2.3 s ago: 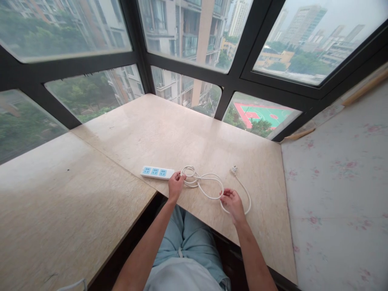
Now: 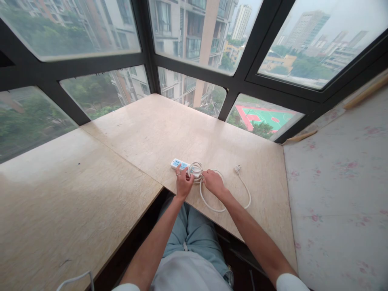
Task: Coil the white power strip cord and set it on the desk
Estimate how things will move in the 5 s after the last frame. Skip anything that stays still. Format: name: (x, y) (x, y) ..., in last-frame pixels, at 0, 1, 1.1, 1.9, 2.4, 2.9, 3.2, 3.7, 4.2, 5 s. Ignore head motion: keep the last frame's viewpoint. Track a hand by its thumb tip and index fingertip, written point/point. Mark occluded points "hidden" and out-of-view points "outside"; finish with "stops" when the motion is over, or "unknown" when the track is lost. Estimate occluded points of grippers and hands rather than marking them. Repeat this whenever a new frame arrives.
white power strip with cord: (184, 167) (210, 176) (220, 174) (272, 162) (260, 169) (256, 174) (265, 179) (266, 187) (258, 194) (253, 197)
left hand: (192, 175)/(189, 168) (183, 171)/(181, 166) (183, 170)/(181, 166) (189, 174)/(188, 170) (194, 172)/(195, 174) (182, 168)/(181, 163) (164, 164)/(162, 161) (165, 164)/(163, 163) (172, 164)/(172, 161) (206, 195)/(207, 190)
right hand: (204, 179)/(203, 177) (231, 185)/(231, 187) (242, 185)/(240, 186) (274, 179)/(275, 179) (259, 184)/(260, 185) (255, 186)/(256, 188) (261, 191)/(262, 193) (259, 200)/(260, 200) (244, 209)/(246, 208) (208, 185)/(207, 185)

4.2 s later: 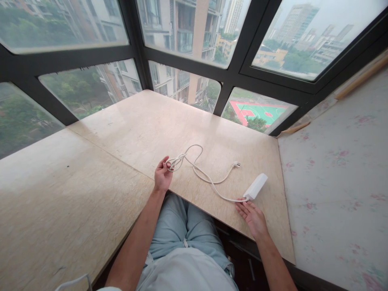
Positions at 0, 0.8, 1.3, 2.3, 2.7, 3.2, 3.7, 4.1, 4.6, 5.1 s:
white power strip with cord: (256, 187) (251, 190) (251, 191) (255, 185) (254, 187) (256, 185) (260, 183) (256, 183) (253, 181) (251, 178)
left hand: (168, 162)/(168, 158) (204, 191)/(205, 185) (192, 183)/(192, 177) (188, 171)/(188, 173) (192, 174)/(192, 177) (195, 175)/(192, 171) (193, 162)/(191, 159) (191, 158)/(190, 155) (182, 154)/(179, 153) (184, 160)/(182, 159)
right hand: (242, 202)/(244, 201) (206, 181)/(205, 180) (201, 181)/(200, 183) (234, 183)/(233, 185) (212, 186)/(211, 188) (205, 191)/(202, 184) (225, 185)/(220, 181) (236, 170)/(233, 172) (274, 136)/(272, 136) (300, 128)/(308, 126)

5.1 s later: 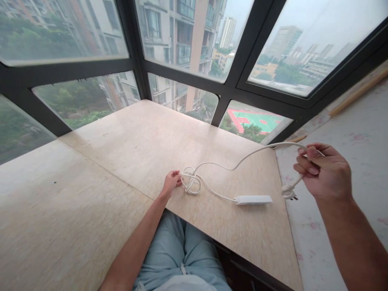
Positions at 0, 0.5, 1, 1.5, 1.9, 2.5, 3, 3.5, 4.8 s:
white power strip with cord: (253, 200) (245, 208) (248, 209) (243, 216) (266, 221) (260, 211) (257, 205) (255, 203) (254, 204)
left hand: (182, 174)/(180, 173) (194, 195)/(190, 181) (187, 185)/(188, 181) (190, 187)/(189, 182) (195, 214)/(186, 181) (187, 223)/(179, 191) (148, 183)/(157, 182) (140, 180)/(137, 183) (135, 176)/(135, 174)
right hand: (303, 151)/(310, 148) (310, 156)/(317, 151) (366, 237)/(343, 224) (266, 208)/(252, 201) (218, 192)/(209, 181) (177, 199)/(177, 188) (201, 192)/(202, 181) (195, 181)/(194, 179) (217, 184)/(217, 183)

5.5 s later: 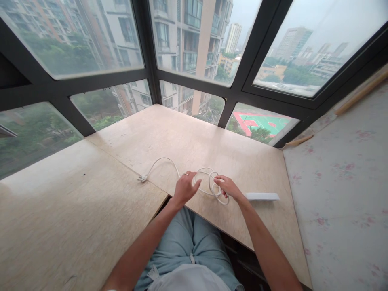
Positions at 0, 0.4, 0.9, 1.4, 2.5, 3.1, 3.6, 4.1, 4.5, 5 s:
left hand: (198, 179)/(196, 174) (208, 178)/(206, 184) (200, 178)/(199, 183) (200, 178)/(198, 185) (193, 176)/(195, 182) (191, 174)/(192, 178) (197, 193)/(196, 182) (197, 180)/(192, 175) (200, 168)/(198, 169) (202, 155)/(201, 155)
right hand: (214, 180)/(214, 181) (218, 179)/(216, 183) (251, 188)/(251, 187) (229, 181)/(223, 175) (229, 178)/(229, 176) (308, 170)/(317, 174) (315, 163)/(343, 168) (284, 206)/(285, 201) (279, 214)/(276, 209) (245, 217)/(249, 215)

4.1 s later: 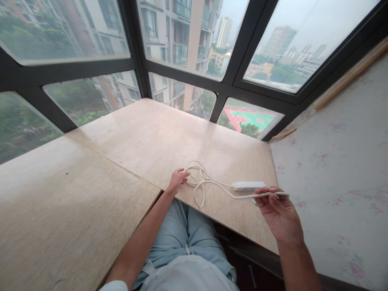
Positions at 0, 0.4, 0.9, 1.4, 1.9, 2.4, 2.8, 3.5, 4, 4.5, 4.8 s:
white power strip with cord: (249, 186) (252, 186) (251, 186) (249, 185) (250, 183) (251, 183) (254, 182) (247, 181) (243, 182) (254, 181) (233, 182)
left hand: (190, 174)/(186, 169) (193, 162)/(192, 163) (195, 148)/(195, 149) (198, 145)/(197, 147) (199, 139)/(198, 141) (209, 141)/(209, 142) (214, 156)/(214, 154) (187, 167)/(187, 164) (196, 167)/(195, 166) (198, 170)/(197, 166) (199, 169)/(197, 168)
right hand: (272, 192)/(272, 188) (267, 201)/(264, 197) (236, 206)/(240, 204) (234, 225)/(243, 240) (243, 229)/(239, 229) (229, 213)/(233, 232) (209, 160)/(206, 150) (225, 147)/(226, 145) (233, 163)/(233, 160) (205, 163)/(200, 164) (202, 170)/(200, 171)

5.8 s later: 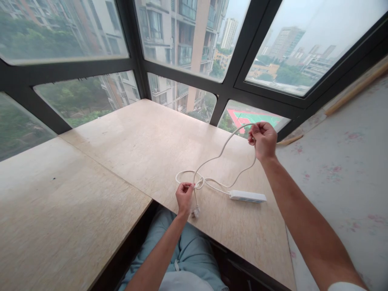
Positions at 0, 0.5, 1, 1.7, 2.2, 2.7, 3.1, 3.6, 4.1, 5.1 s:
left hand: (193, 184)/(191, 185) (193, 182)/(189, 183) (194, 182)/(190, 182) (187, 188)/(188, 187) (179, 183)/(175, 180) (177, 184)/(173, 181) (177, 180)/(176, 172) (198, 188)/(197, 178) (195, 189)/(198, 182) (196, 196)/(197, 190)
right hand: (251, 125)/(253, 128) (258, 161)/(257, 161) (206, 175)/(199, 173) (208, 162)/(207, 165) (295, 116)/(298, 118) (254, 150)/(257, 152) (237, 162)/(237, 162) (230, 164)/(228, 161) (225, 194)/(222, 194) (238, 207)/(234, 193)

